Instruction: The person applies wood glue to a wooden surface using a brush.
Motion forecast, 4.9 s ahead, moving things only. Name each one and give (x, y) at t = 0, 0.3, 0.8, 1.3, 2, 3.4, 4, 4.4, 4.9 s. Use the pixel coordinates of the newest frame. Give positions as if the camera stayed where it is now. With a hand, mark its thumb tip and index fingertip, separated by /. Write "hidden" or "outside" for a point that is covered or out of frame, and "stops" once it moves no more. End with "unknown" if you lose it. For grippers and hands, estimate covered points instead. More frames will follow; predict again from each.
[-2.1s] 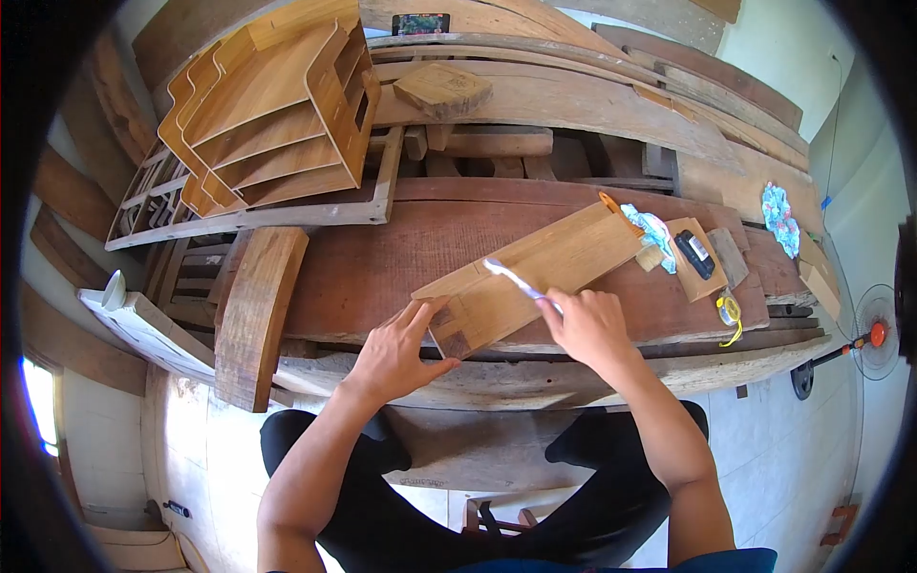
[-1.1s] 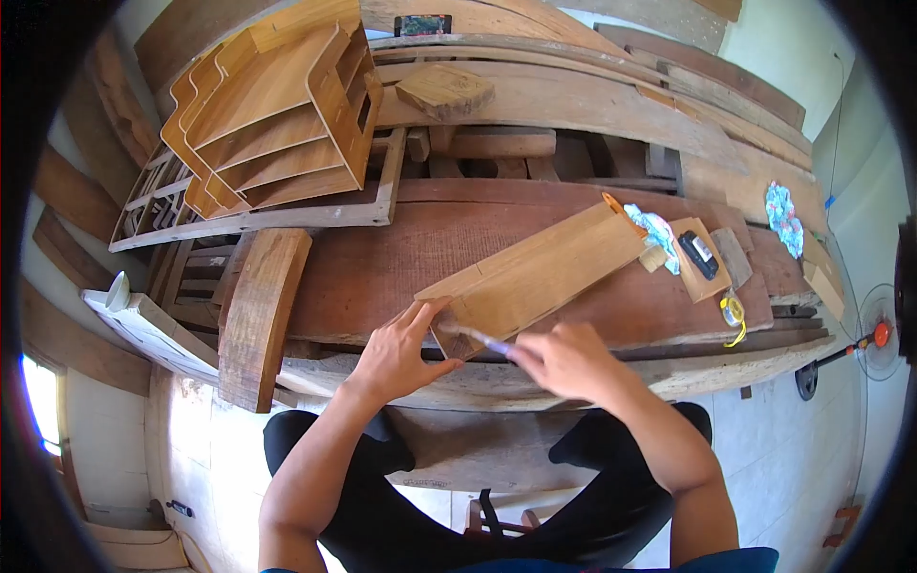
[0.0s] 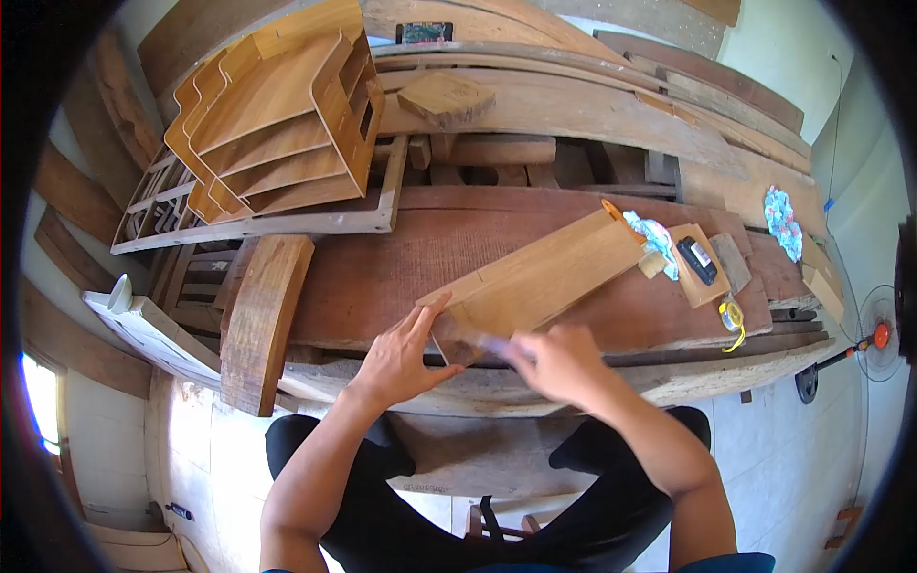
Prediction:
white and purple toothbrush: (491, 344) (496, 317) (500, 311) (515, 298) (500, 354) (498, 358) (516, 303) (483, 356) (503, 318)
right hand: (509, 344)/(525, 348) (512, 335)/(530, 343) (513, 329)/(527, 337) (529, 313)/(546, 321) (522, 360)/(536, 357) (527, 363)/(542, 364) (518, 338)/(540, 345) (503, 367)/(525, 370) (522, 340)/(544, 346)

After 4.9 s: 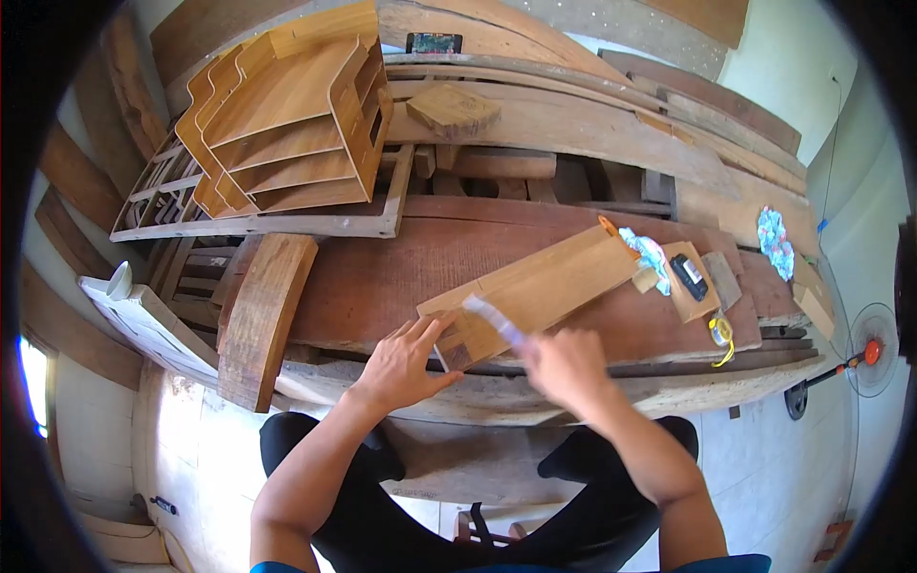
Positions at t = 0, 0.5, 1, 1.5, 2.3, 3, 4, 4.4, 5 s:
white and purple toothbrush: (502, 325) (531, 301) (503, 328) (483, 360) (502, 353) (506, 342) (518, 346) (499, 369) (503, 357)
right hand: (519, 347)/(540, 354) (537, 318)/(557, 331) (521, 345)/(540, 357) (510, 371)/(528, 375) (518, 366)/(537, 369) (524, 355)/(538, 356) (537, 361)/(552, 361) (521, 381)/(535, 378) (524, 371)/(541, 370)

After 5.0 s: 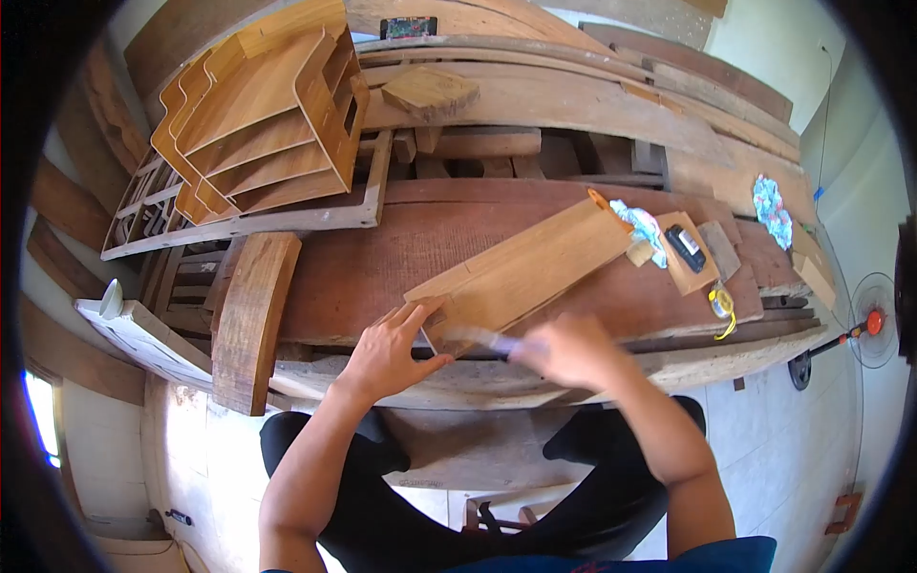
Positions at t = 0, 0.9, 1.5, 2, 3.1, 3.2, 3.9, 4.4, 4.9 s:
white and purple toothbrush: (494, 341) (497, 297) (521, 286) (488, 341) (536, 285) (504, 323) (486, 357) (535, 297) (485, 360)
right hand: (517, 355)/(535, 352) (517, 315)/(535, 323) (531, 307)/(553, 319) (507, 357)/(531, 360) (552, 309)/(571, 318) (527, 351)/(551, 356) (510, 382)/(534, 387) (548, 332)/(567, 341) (519, 382)/(539, 387)

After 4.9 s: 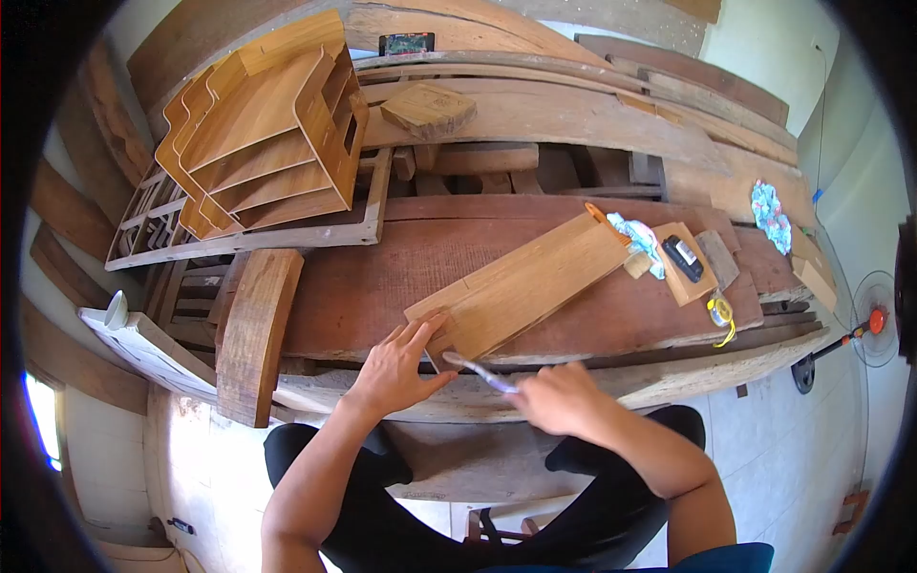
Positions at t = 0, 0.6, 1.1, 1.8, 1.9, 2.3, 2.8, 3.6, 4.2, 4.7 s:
white and purple toothbrush: (484, 374) (485, 372) (534, 307) (478, 373) (503, 336) (499, 346) (533, 313) (501, 342) (491, 369) (521, 317)
right hand: (517, 395)/(538, 400) (518, 391)/(540, 396) (551, 334)/(571, 349) (498, 395)/(522, 401) (514, 373)/(538, 382) (521, 376)/(543, 384) (545, 346)/(565, 360) (522, 365)/(547, 371) (519, 385)/(538, 390) (539, 344)/(564, 356)

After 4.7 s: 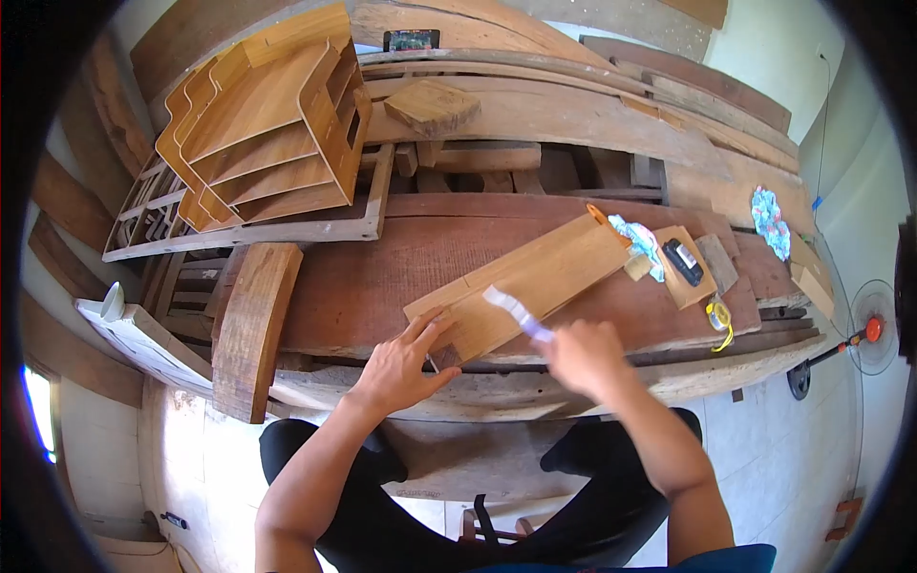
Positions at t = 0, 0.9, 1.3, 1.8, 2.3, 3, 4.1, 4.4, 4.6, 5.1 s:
white and purple toothbrush: (521, 317) (533, 309) (496, 350) (506, 352) (518, 318) (497, 345) (476, 368) (484, 358) (477, 380) (485, 358)
right hand: (539, 344)/(563, 357) (540, 347)/(562, 358) (519, 377)/(546, 386) (525, 370)/(553, 383) (544, 346)/(564, 355) (520, 359)/(538, 371) (500, 370)/(524, 379) (507, 357)/(537, 371) (495, 391)/(514, 389) (505, 369)/(528, 371)

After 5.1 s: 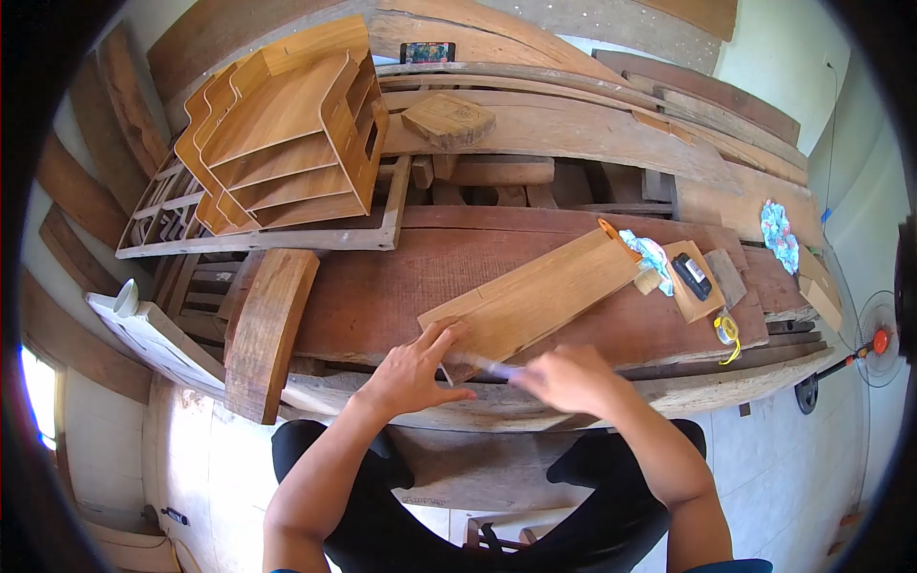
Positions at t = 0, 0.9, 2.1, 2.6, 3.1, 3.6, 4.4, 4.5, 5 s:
white and purple toothbrush: (496, 368) (511, 375) (521, 314) (514, 326) (516, 327) (509, 341) (505, 358) (529, 312) (528, 310)
left hand: (474, 395)/(465, 322) (478, 386)/(458, 324) (472, 367)/(460, 328) stops
right hand: (515, 379)/(537, 382) (531, 370)/(549, 375) (528, 340)/(559, 362) (527, 337)/(559, 365) (533, 343)/(565, 370) (529, 346)/(562, 369) (522, 353)/(555, 374) (528, 349)/(562, 372) (534, 338)/(565, 362)

